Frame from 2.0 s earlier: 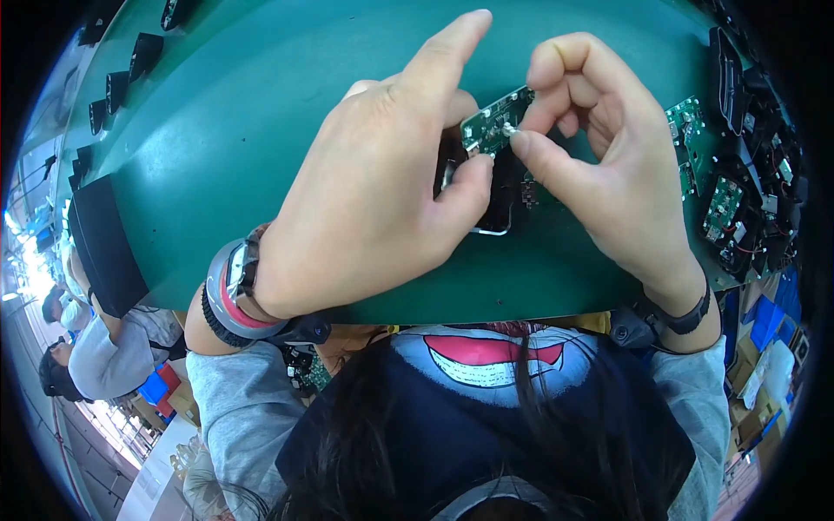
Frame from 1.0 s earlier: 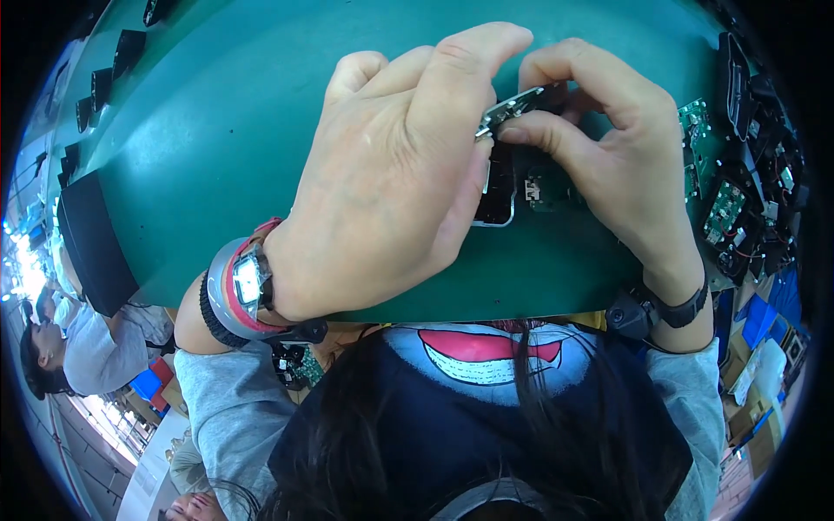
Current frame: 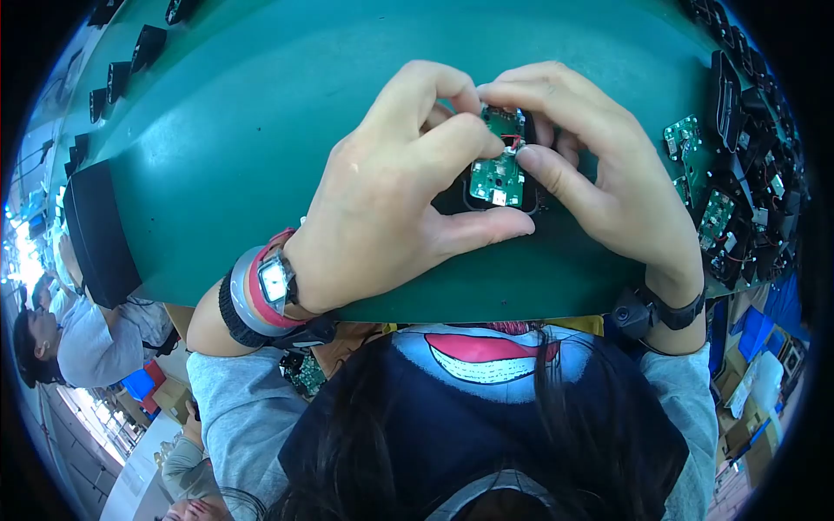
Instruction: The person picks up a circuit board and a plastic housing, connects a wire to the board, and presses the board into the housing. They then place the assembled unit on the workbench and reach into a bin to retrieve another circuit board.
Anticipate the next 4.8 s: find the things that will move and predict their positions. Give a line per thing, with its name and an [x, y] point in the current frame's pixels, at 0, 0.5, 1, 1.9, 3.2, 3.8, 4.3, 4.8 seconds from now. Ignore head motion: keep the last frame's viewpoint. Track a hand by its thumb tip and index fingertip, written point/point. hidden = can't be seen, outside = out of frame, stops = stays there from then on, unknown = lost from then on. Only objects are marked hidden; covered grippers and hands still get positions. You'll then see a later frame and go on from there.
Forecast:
green circuit board: [499, 159] [499, 163] [495, 170] [488, 171] outside stops
black plastic housing: [500, 167] [501, 169] [502, 175] [488, 172] outside stops
black plastic housing: hidden hidden hidden hidden outside outside outside [277, 122]
left hand: [503, 221]/[497, 142] [501, 235]/[493, 164] [504, 248]/[492, 176] [458, 199]/[481, 149] unknown
right hand: [532, 154]/[492, 99] [538, 174]/[523, 146] [526, 161]/[527, 149] [531, 217]/[519, 192] [504, 158]/[501, 145] unknown

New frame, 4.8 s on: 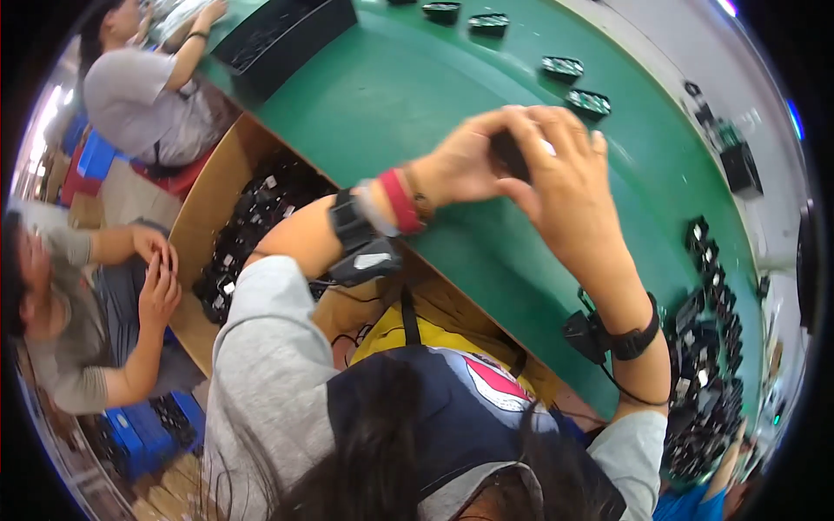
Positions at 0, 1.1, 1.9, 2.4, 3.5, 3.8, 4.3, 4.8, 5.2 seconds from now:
black plastic housing: [511, 154] [278, 252] hidden hidden hidden hidden hidden hidden hidden
black plastic housing: [697, 234] [697, 234] [649, 237] [617, 267] [619, 264] [619, 264] [616, 272] [607, 263] [607, 263]
green circuit board: [609, 296] [609, 296] [610, 311] [623, 227] [615, 240] [615, 255] [634, 264] [630, 258] [630, 252]
left hand: [515, 107]/[539, 124] [280, 263]/[281, 244] [574, 317]/[597, 301] [605, 217]/[600, 220] [622, 232]/[624, 228] [621, 235]/[612, 231] [605, 294]/[625, 255] [609, 295]/[624, 245] [609, 284]/[629, 239]
right hand: [517, 181]/[513, 114] [652, 299]/[660, 290] [640, 253]/[656, 228] [631, 268]/[635, 268] [606, 256]/[607, 244] [629, 260]/[633, 244] [628, 254]/[629, 244] [625, 262]/[624, 250] [627, 269]/[643, 252]

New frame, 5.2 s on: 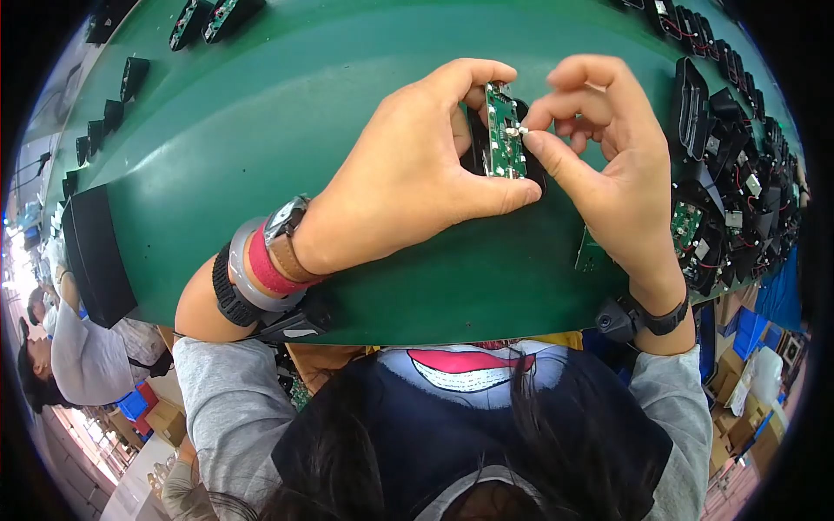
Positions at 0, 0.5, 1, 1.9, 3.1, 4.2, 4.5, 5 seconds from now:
black plastic housing: [502, 141] [502, 141] [502, 141] [502, 141] [533, 140] outside outside outside
green circuit board: [504, 132] [528, 147] [539, 142] [530, 136] [529, 134] outside outside outside
left hand: [522, 191]/[507, 80] [516, 192]/[544, 96] [537, 201]/[555, 92] [525, 205]/[546, 83] [517, 205]/[511, 133] [447, 10]/outside outside outside
right hand: [539, 137]/[545, 88] [556, 149]/[562, 102] [561, 143]/[584, 98] [543, 131]/[543, 67] [542, 111]/[529, 88] [621, 98]/[620, 105] [582, 151]/[594, 151] [526, 300]/[553, 287]

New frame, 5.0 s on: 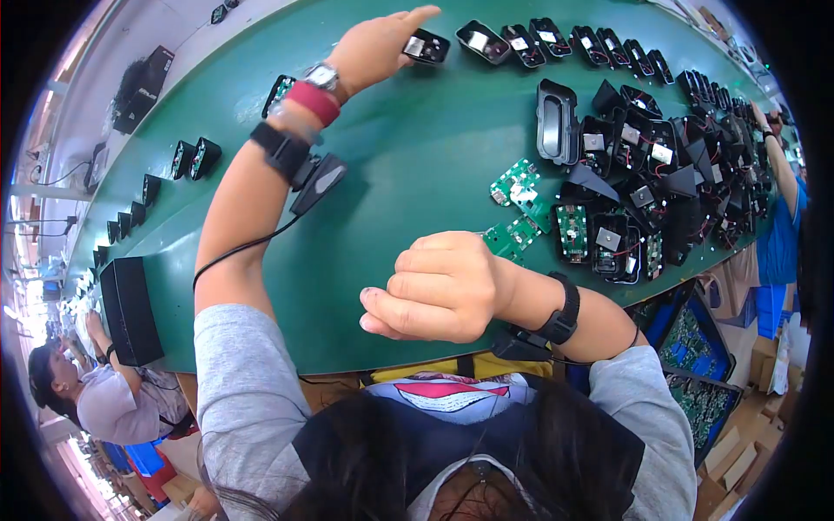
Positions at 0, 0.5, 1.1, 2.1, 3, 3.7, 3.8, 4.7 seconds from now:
black plastic housing: [425, 47] [408, 216] [424, 222] [425, 219] [452, 211] stops
green circuit board: [513, 181] [515, 182] [424, 142] [412, 195] stops
left hand: [405, 53]/[433, 12] [428, 241]/[388, 205] [424, 202]/[430, 196] [412, 191]/[418, 193] [405, 190]/[389, 171] [435, 239]/[418, 161] [435, 238]/[418, 161] [427, 230]/[404, 157]
right hand: [370, 308]/[381, 296] [532, 191]/[535, 162] [453, 137]/[444, 127] [419, 191]/[404, 178] [417, 196]/[411, 155] [419, 181]/[413, 166] [419, 183]/[411, 167] [434, 190]/[437, 183]

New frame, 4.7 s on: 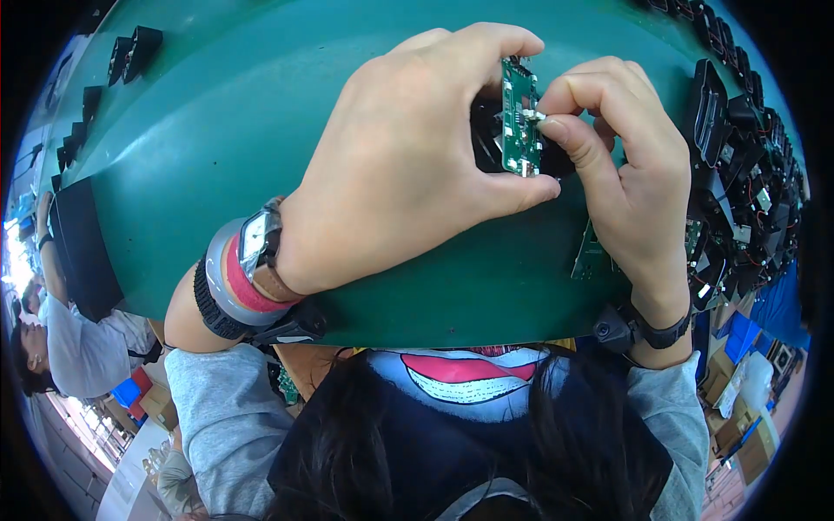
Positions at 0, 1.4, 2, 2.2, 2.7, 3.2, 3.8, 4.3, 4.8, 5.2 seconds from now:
black plastic housing: [521, 141] [521, 141] [495, 166] [531, 188] [527, 173] [536, 172] [530, 160] [528, 147] outside outside
green circuit board: [521, 117] [549, 120] [550, 162] [565, 173] [544, 167] [542, 162] [533, 155] [541, 156] outside outside
left hand: [524, 180]/[527, 50] [566, 170]/outside [560, 240]/[565, 48] [554, 243]/[563, 74] [501, 231]/[523, 169] [504, 235]/[524, 167] [500, 222]/[514, 161] [479, 155]/[502, 131] unknown
right hand: [551, 119]/[562, 112] [573, 103]/[565, 55] [559, 119]/[530, 111] [563, 132]/[538, 109] [537, 124]/[516, 110] [538, 123]/[523, 99] [562, 222]/[556, 178] [584, 140]/[579, 118] [584, 127]/[587, 111] [546, 123]/[552, 117]

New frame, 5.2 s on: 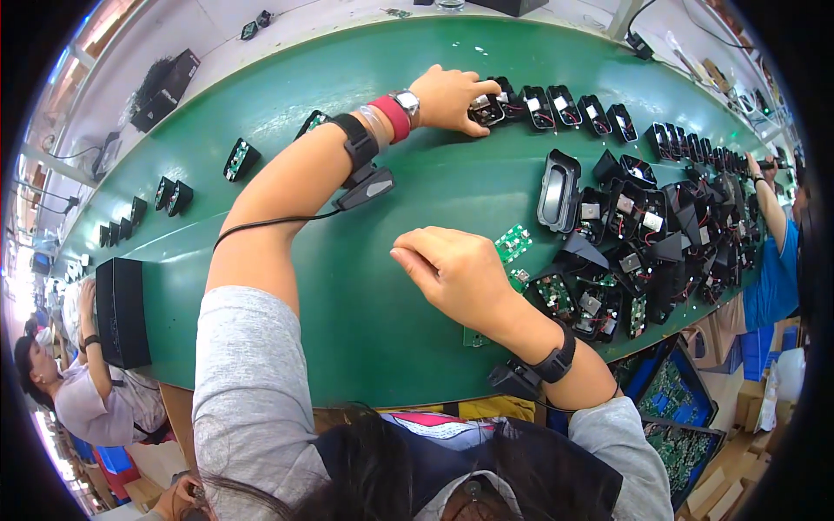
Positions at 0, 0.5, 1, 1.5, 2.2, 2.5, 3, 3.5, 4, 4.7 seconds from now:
bunch of black plastic housings: [502, 104] [465, 90] [166, 343] [239, 420] hidden hidden hidden hidden hidden hidden
black plastic housing: [564, 107] [564, 107] [564, 107] [564, 107] [564, 107] [564, 107] [564, 107] [505, 111] [419, 247] [420, 261]
green circuit board: [511, 245] [511, 245] [511, 245] [511, 245] [511, 245] [517, 237] [458, 250] [458, 250] [463, 245] [480, 196]
left hand: [482, 127]/[493, 93] [466, 99]/[457, 71] [157, 327]/[123, 321] [244, 414]/[229, 418] [445, 243]/[476, 227] [500, 260]/[510, 245] [502, 129]/[526, 113] [492, 115]/[504, 103] [427, 278]/[414, 245] [413, 241]/[404, 228]
right hand: [400, 255]/[406, 250] [413, 239]/[419, 235] [432, 218]/[431, 215] [440, 217]/[439, 214] [595, 232]/[591, 205] [636, 229]/[624, 193] [512, 273]/[530, 253] [481, 211]/[483, 202] [470, 257]/[463, 213] [474, 212]/[485, 208]

